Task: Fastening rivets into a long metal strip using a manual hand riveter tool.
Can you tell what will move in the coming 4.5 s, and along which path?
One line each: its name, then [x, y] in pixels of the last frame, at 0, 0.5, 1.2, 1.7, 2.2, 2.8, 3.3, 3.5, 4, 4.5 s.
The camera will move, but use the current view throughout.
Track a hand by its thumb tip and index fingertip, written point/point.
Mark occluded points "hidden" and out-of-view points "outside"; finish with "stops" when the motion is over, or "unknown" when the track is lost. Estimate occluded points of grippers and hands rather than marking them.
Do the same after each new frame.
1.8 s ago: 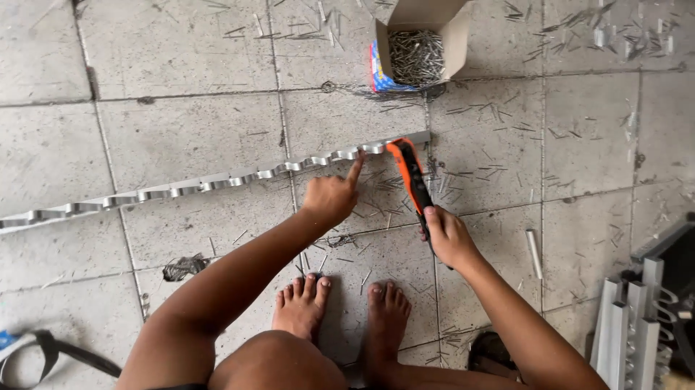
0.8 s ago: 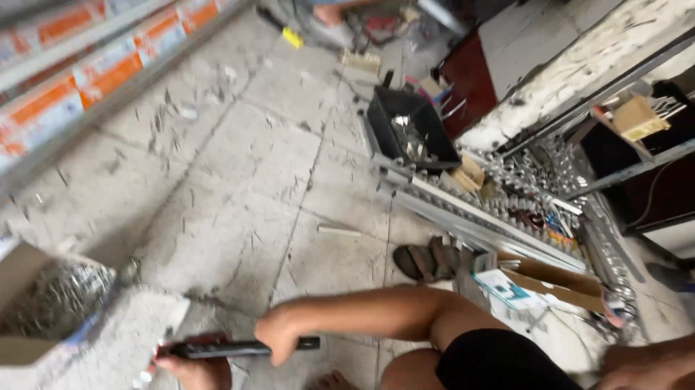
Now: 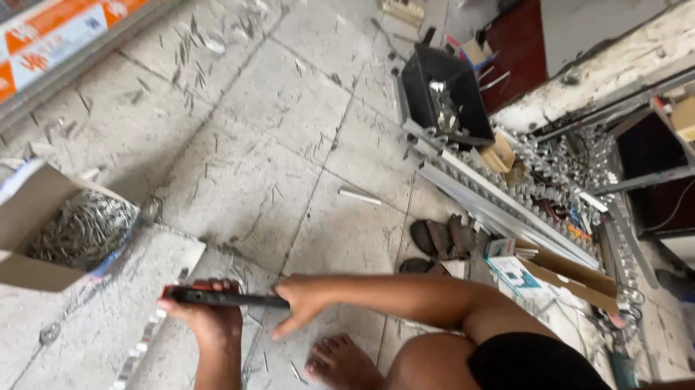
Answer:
orange and black hand riveter: [230, 299] [233, 316] [230, 317] [228, 318] [229, 309] [235, 297] [249, 310] [242, 302] [237, 298] [243, 302]
left hand: [152, 308]/[195, 291] [157, 320]/[180, 299] [162, 309]/[205, 292] [161, 310]/[205, 293] [156, 314]/[209, 297] [162, 290]/[190, 269] [180, 305]/[208, 277] [181, 298]/[210, 275] [174, 298]/[205, 284] [174, 295]/[209, 287]
right hand: [281, 331]/[296, 312] [303, 331]/[310, 323] [302, 331]/[312, 325] [280, 344]/[287, 334] [271, 339]/[279, 334] [277, 327]/[291, 317] [291, 344]/[302, 328] [277, 332]/[289, 322] [293, 321]/[303, 308] [281, 331]/[291, 317]

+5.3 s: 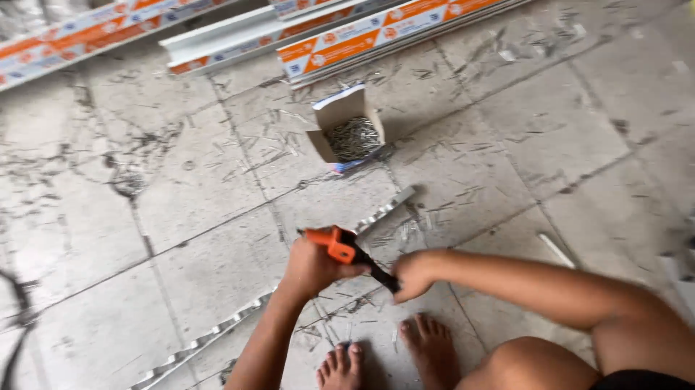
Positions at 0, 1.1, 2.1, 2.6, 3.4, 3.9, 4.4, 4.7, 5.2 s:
orange and black hand riveter: [356, 257] [324, 348] [324, 335] [349, 234] [362, 238] [424, 235] [418, 225] [429, 225] [412, 256]
long metal strip with wavy band: [255, 305] [255, 305] [255, 305] [255, 305] [255, 305] [255, 305] [255, 305] [255, 305] [221, 310]
silver blind rivet: hidden hidden [338, 289] [304, 231] [296, 218] hidden hidden hidden hidden
left hand: [365, 268]/[345, 246] [355, 336]/[348, 329] [347, 333]/[347, 310] [355, 236]/[324, 223] [358, 229]/[357, 229] [360, 280]/[341, 246] [355, 282]/[341, 250] [389, 278]/[375, 250] [369, 221]/[394, 236]
right hand: [395, 291]/[401, 288] [366, 154]/[361, 146] [333, 275]/[328, 283] [362, 314]/[350, 267] [392, 288]/[374, 275] [436, 244]/[434, 262] [424, 230]/[453, 255] [434, 256]/[450, 252] [448, 288]/[451, 285]

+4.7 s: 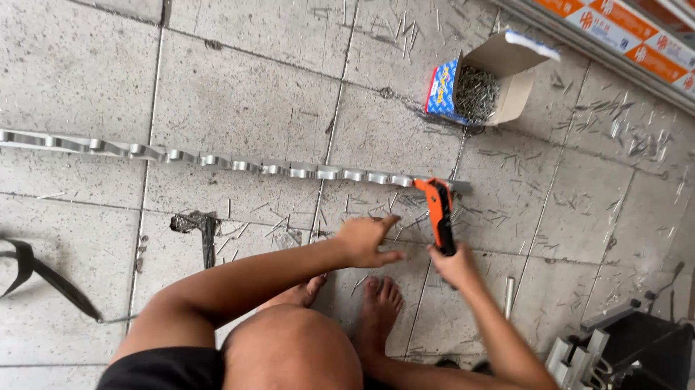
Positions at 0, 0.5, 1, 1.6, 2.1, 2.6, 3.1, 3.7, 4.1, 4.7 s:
orange and black hand riveter: [442, 222] [429, 247] [424, 241] [426, 239] [424, 237] [433, 231] [431, 236] [430, 230] [427, 224] [437, 229]
long metal strip with wavy band: [206, 160] [190, 148] [196, 155] [201, 158] [212, 162] [233, 163] [234, 169] [242, 171] [241, 164] [244, 173]
left hand: [401, 254]/[395, 216] [414, 188]/[422, 217] [423, 191]/[428, 217] [426, 185]/[428, 210] [430, 183]/[436, 213] [433, 185]/[433, 210] [436, 193]/[434, 216] [439, 190]/[440, 215] [437, 184]/[437, 210] [431, 184]/[436, 208]
right hand: [428, 251]/[440, 255] [441, 292]/[443, 291] [435, 295]/[442, 297] [433, 292]/[441, 295] [405, 271]/[415, 277] [430, 282]/[439, 286] [444, 299]/[453, 305] [424, 285]/[432, 287] [406, 262]/[414, 271] [431, 276]/[434, 274]

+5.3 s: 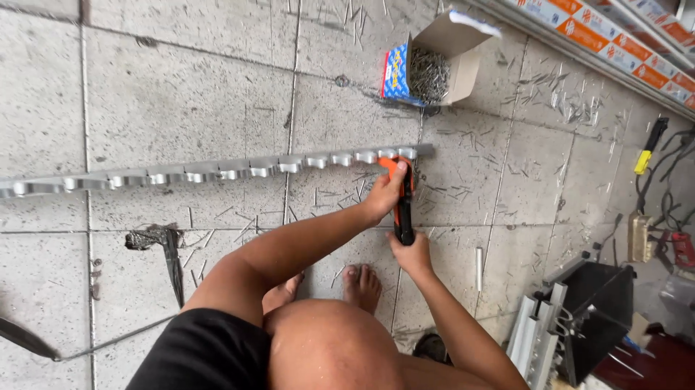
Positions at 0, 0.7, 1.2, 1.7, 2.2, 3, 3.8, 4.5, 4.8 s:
orange and black hand riveter: [404, 204] [325, 217] [314, 214] [330, 221] [341, 233] [411, 197] [390, 195] [395, 186] [389, 193]
long metal strip with wavy band: [195, 172] [178, 162] stops
silver blind rivet: hidden hidden hidden [403, 188] [382, 187] [414, 168] hidden hidden hidden
left hand: [405, 163]/[411, 185] [356, 217]/[346, 206] [340, 206]/[329, 199] [358, 220]/[364, 204] [352, 230]/[363, 208] [426, 211]/[404, 197] [361, 196]/[352, 167] [341, 193]/[341, 152] [403, 178]/[372, 169]
right hand: [389, 236]/[397, 247] [419, 121]/[419, 115] [425, 81]/[421, 60] [405, 183]/[397, 158] [417, 214]/[396, 181] [361, 237]/[358, 219] [376, 220]/[382, 231] [395, 200]/[403, 217] [378, 219]/[384, 227]

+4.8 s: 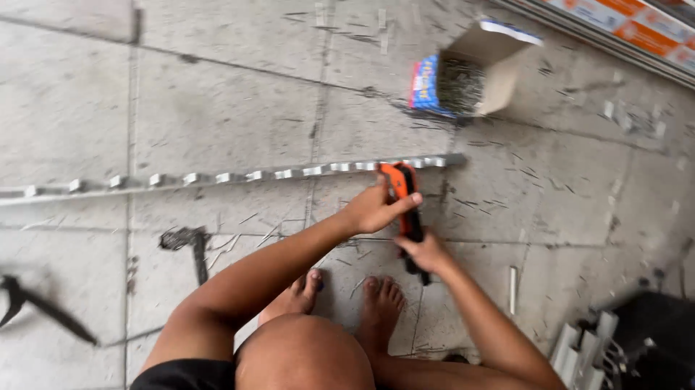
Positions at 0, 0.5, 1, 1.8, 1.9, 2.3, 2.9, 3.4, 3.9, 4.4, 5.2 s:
orange and black hand riveter: [408, 214] [421, 215] [428, 224] [401, 186] [393, 188] [395, 187] [397, 216] [421, 234] [410, 217] stops
long metal strip with wavy band: [212, 180] [255, 181] [261, 181] [252, 178] [249, 182] [244, 174] [201, 180] [302, 181] [318, 172] [321, 171] [331, 174]
left hand: [422, 203]/[393, 190] [425, 167]/[422, 184] [420, 172]/[419, 190] [405, 172]/[407, 177] [401, 179]/[405, 180] [397, 177]/[399, 183] [387, 171]/[401, 189] [390, 172]/[404, 180] [397, 165]/[410, 183] stops
right hand: [396, 239]/[402, 248] [407, 258]/[422, 264] [439, 276]/[456, 283] unknown

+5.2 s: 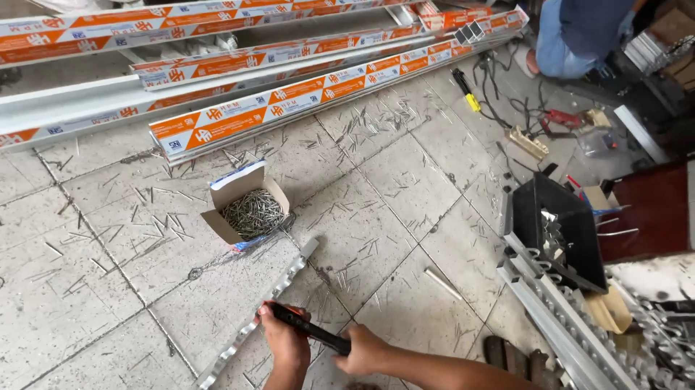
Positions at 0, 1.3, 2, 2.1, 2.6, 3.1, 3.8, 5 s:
orange and black hand riveter: [309, 328] [303, 331] [302, 343] [302, 335] [298, 325] [298, 321] [302, 322] [300, 353]
long metal strip with wavy band: [223, 360] [230, 350] outside outside outside [227, 348] [228, 341] outside
left hand: [259, 308]/[277, 303] [262, 306]/[295, 311] [253, 303]/[268, 302] [245, 293]/[268, 303] [249, 295]/[279, 306] [252, 292]/[278, 305] [248, 289]/[279, 304] [308, 345]/[285, 321]
right hand: [338, 359]/[348, 355] [331, 360]/[338, 359] [343, 376]/[359, 360] [330, 384]/[350, 360] [322, 354]/[341, 351] [322, 354]/[334, 347] [319, 363]/[338, 352] [366, 386]/[375, 387]

